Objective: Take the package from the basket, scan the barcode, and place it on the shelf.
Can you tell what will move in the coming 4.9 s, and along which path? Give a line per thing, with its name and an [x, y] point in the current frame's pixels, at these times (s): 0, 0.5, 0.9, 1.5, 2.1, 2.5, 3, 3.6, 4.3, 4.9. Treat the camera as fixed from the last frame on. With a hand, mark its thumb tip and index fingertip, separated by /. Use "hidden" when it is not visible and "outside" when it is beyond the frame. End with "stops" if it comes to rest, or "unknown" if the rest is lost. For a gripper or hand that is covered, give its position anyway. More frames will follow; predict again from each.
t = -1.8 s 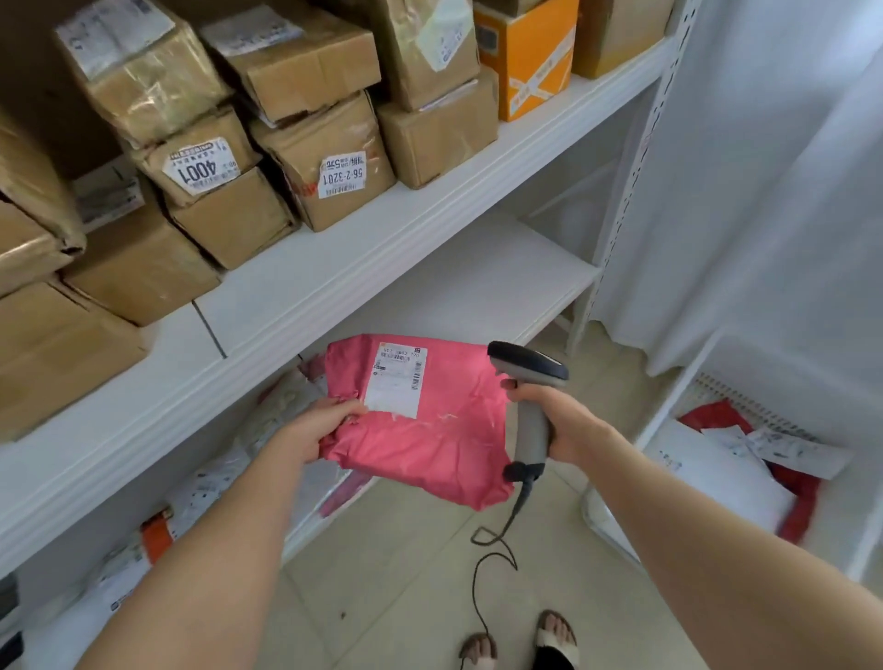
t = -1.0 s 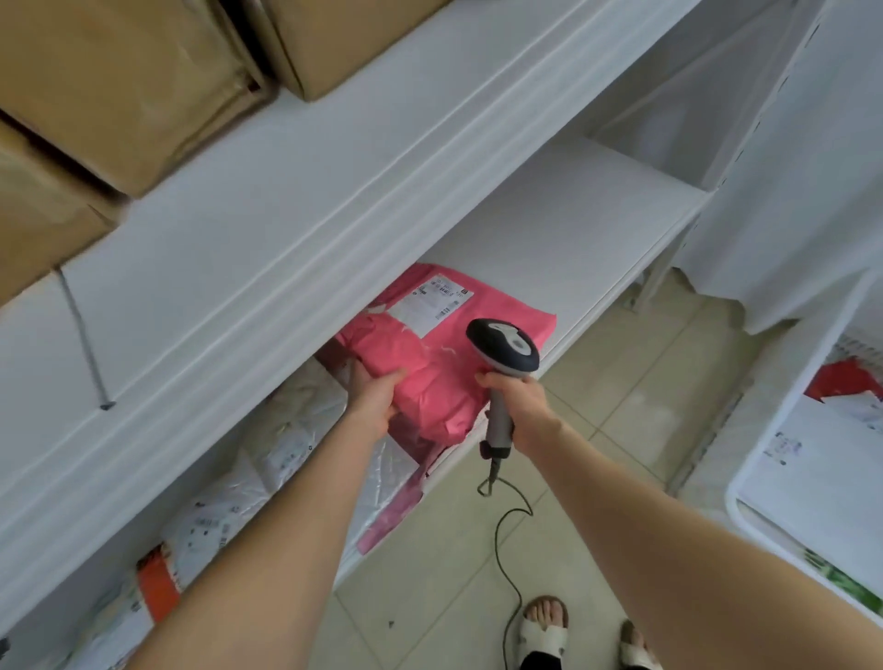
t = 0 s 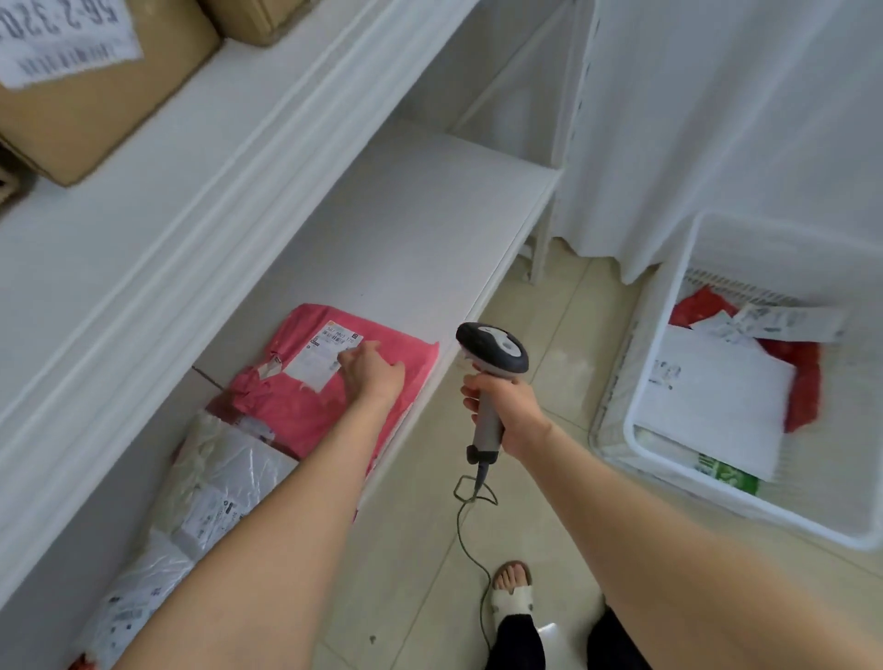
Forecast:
corded barcode scanner: [491, 380] [772, 399] outside [814, 433] [794, 423] outside outside outside hidden hidden
large white padded envelope: [713, 401] [713, 401] [713, 401] [713, 401] [719, 384] [772, 339] outside outside outside outside
left hand: [392, 362]/[375, 344] [638, 347]/[613, 323] [816, 409]/[778, 384] [733, 423]/[701, 425] [723, 404]/[703, 401] [793, 387]/[785, 377] outside outside outside outside
right hand: [464, 388]/[470, 380] [732, 390]/[747, 388] outside [798, 414]/[799, 426] [780, 407]/[778, 415] [867, 398]/[867, 400] outside outside unknown

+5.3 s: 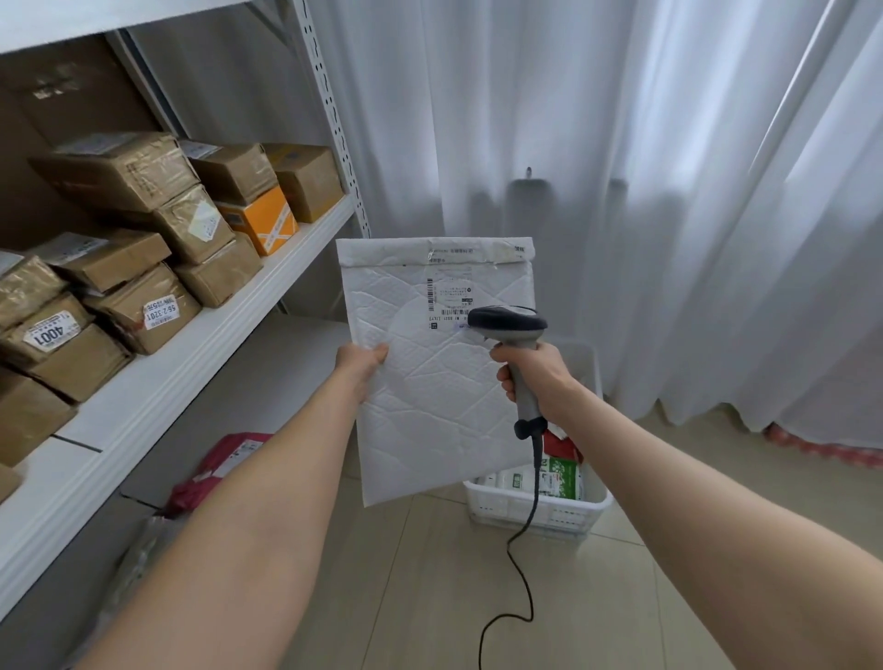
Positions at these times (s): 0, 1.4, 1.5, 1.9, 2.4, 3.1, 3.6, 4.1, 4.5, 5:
corded barcode scanner: [516, 355] [465, 437] [450, 439] [382, 435] [285, 463] [286, 481] [345, 437] [495, 399] [589, 404] [567, 444]
large white padded envelope: [435, 366] [374, 419] [358, 428] [329, 466] [236, 520] [220, 537] [193, 519] stops
left hand: [389, 348]/[379, 346] [323, 437]/[320, 450] [320, 446]/[318, 455] [293, 476]/[281, 468] [168, 558]/[163, 550] [160, 576]/[130, 585] [279, 449]/[272, 441] [450, 383]/[446, 380] [539, 401]/[533, 396] [536, 453]/[525, 440]
right hand: [491, 357]/[495, 358] [443, 441]/[447, 440] [432, 443]/[437, 440] [366, 445]/[369, 437] [271, 476]/[275, 472] [274, 495]/[276, 491] [331, 443]/[336, 436] [479, 403]/[485, 398] [574, 401]/[576, 401] [556, 440]/[558, 443]

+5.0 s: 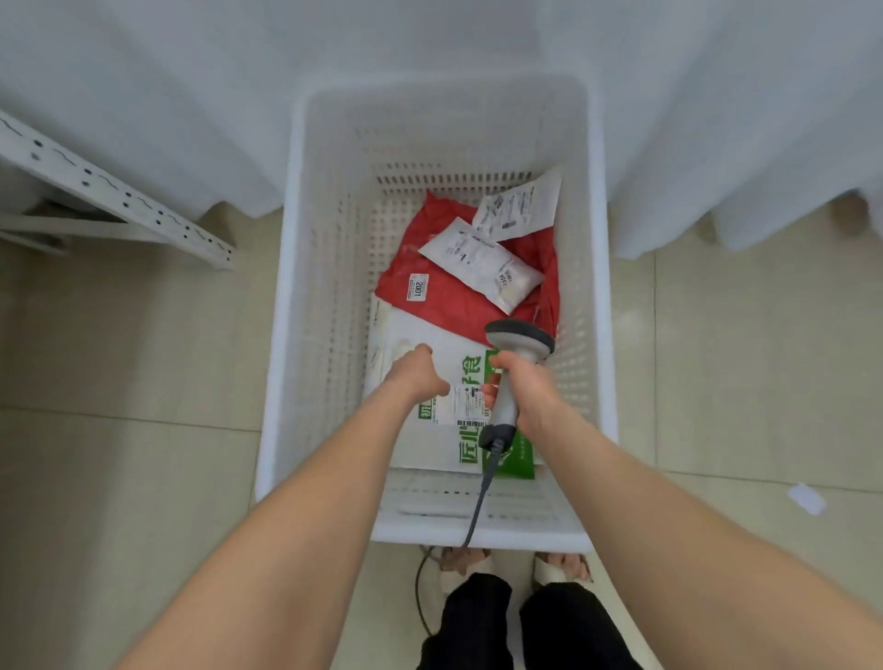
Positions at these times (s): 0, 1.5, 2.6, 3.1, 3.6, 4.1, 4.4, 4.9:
corded barcode scanner: [513, 373] [539, 49] hidden hidden hidden hidden hidden hidden
green and white mailer: [448, 407] outside hidden hidden hidden hidden hidden hidden
right hand: [487, 366]/[491, 373] [321, 88]/[443, 97] unknown

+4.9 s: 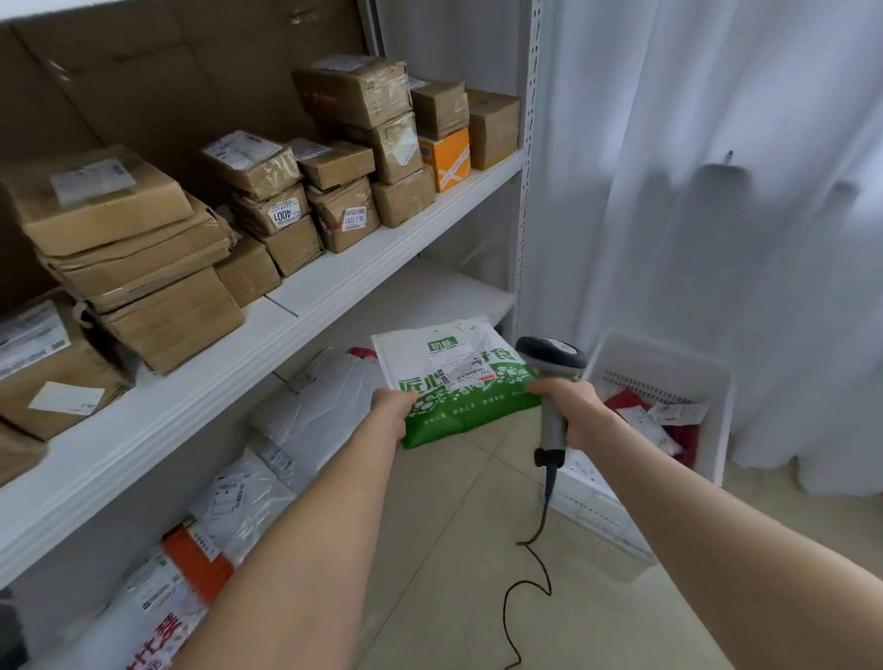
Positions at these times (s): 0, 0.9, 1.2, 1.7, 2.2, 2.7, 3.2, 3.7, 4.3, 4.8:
corded barcode scanner: [552, 387] [448, 359] [377, 391] [328, 444] [341, 439] [454, 403] [677, 396] [732, 414] [695, 427] [683, 446]
green and white mailer: [455, 380] [381, 378] [316, 418] [271, 466] [273, 459] [298, 448] stops
left hand: [419, 395]/[411, 395] [369, 420]/[364, 403] [295, 466]/[276, 456] [244, 519]/[225, 496] [256, 491]/[239, 492] [378, 409]/[366, 401] [575, 372]/[559, 361] [656, 378]/[639, 371] [655, 422]/[644, 418] [664, 444]/[661, 444]
right hand: [524, 392]/[537, 390] [432, 369]/[440, 365] [366, 403]/[372, 399] [314, 456]/[318, 449] [328, 450]/[331, 444] [438, 410]/[443, 404] [651, 389]/[659, 392] [714, 402]/[712, 408] [681, 419]/[682, 420] [671, 437]/[672, 441]

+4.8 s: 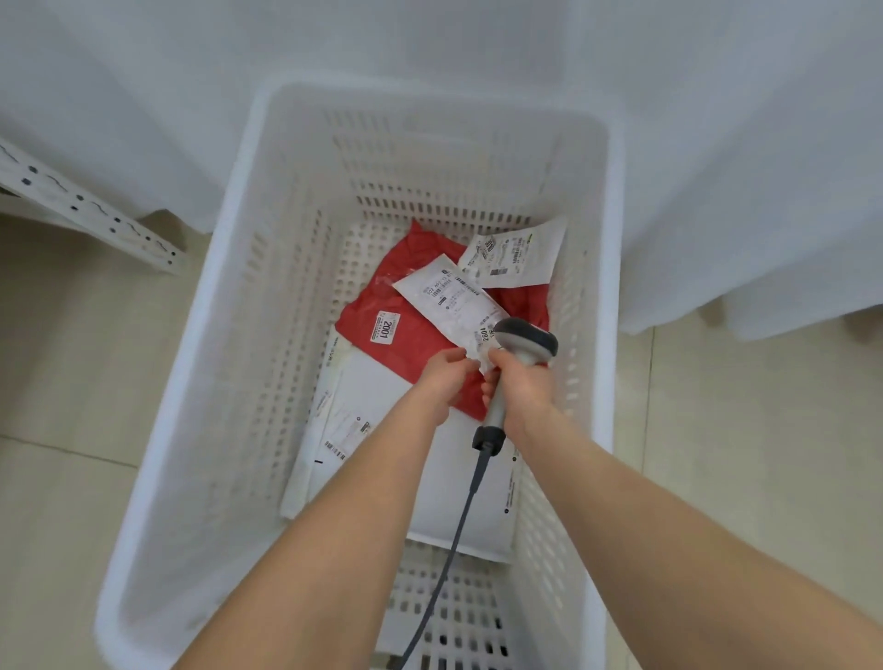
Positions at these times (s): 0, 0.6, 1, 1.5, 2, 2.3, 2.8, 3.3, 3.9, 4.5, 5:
corded barcode scanner: [515, 370] [509, 370] [476, 348] hidden hidden hidden hidden hidden hidden hidden hidden
small white pouch: [453, 307] [434, 329] [345, 258] outside hidden hidden hidden hidden hidden hidden hidden
left hand: [477, 367]/[475, 361] [437, 350]/[428, 344] [269, 331]/[265, 294] unknown
right hand: [487, 354]/[488, 368] [478, 355]/[482, 365] [405, 334]/[417, 347] unknown

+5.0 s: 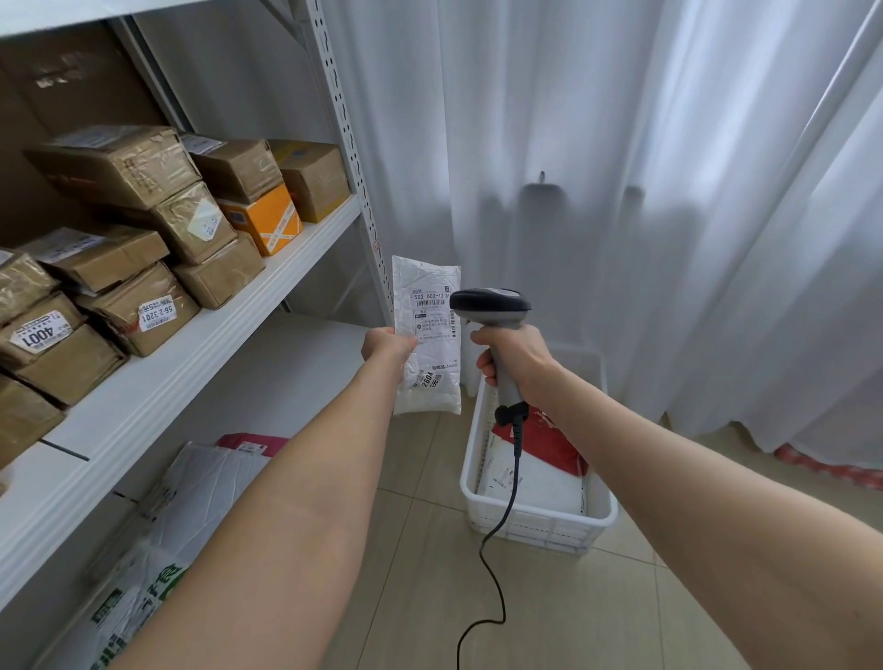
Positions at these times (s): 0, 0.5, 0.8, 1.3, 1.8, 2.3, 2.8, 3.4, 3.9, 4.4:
corded barcode scanner: [495, 340] [490, 353] [443, 392] [371, 406] [346, 390] [344, 409] [353, 405] [478, 401] [612, 410] [597, 408]
small white pouch: [426, 334] [414, 350] [388, 384] [328, 411] [296, 415] [289, 430] stops
left hand: [416, 343]/[408, 340] [396, 351]/[390, 351] [366, 385]/[363, 388] [317, 431]/[279, 412] [301, 431]/[299, 407] [310, 438]/[304, 421] [309, 428]/[309, 422] [424, 409]/[425, 404] [541, 414]/[536, 408] [551, 412]/[543, 411]
right hand: [474, 341]/[477, 345] [461, 349]/[468, 352] [415, 389]/[429, 397] [356, 424]/[363, 415] [332, 400]/[338, 393] [330, 418]/[337, 414] [339, 413]/[344, 409] [462, 401]/[467, 400] [594, 405]/[599, 406] [582, 405]/[585, 407]

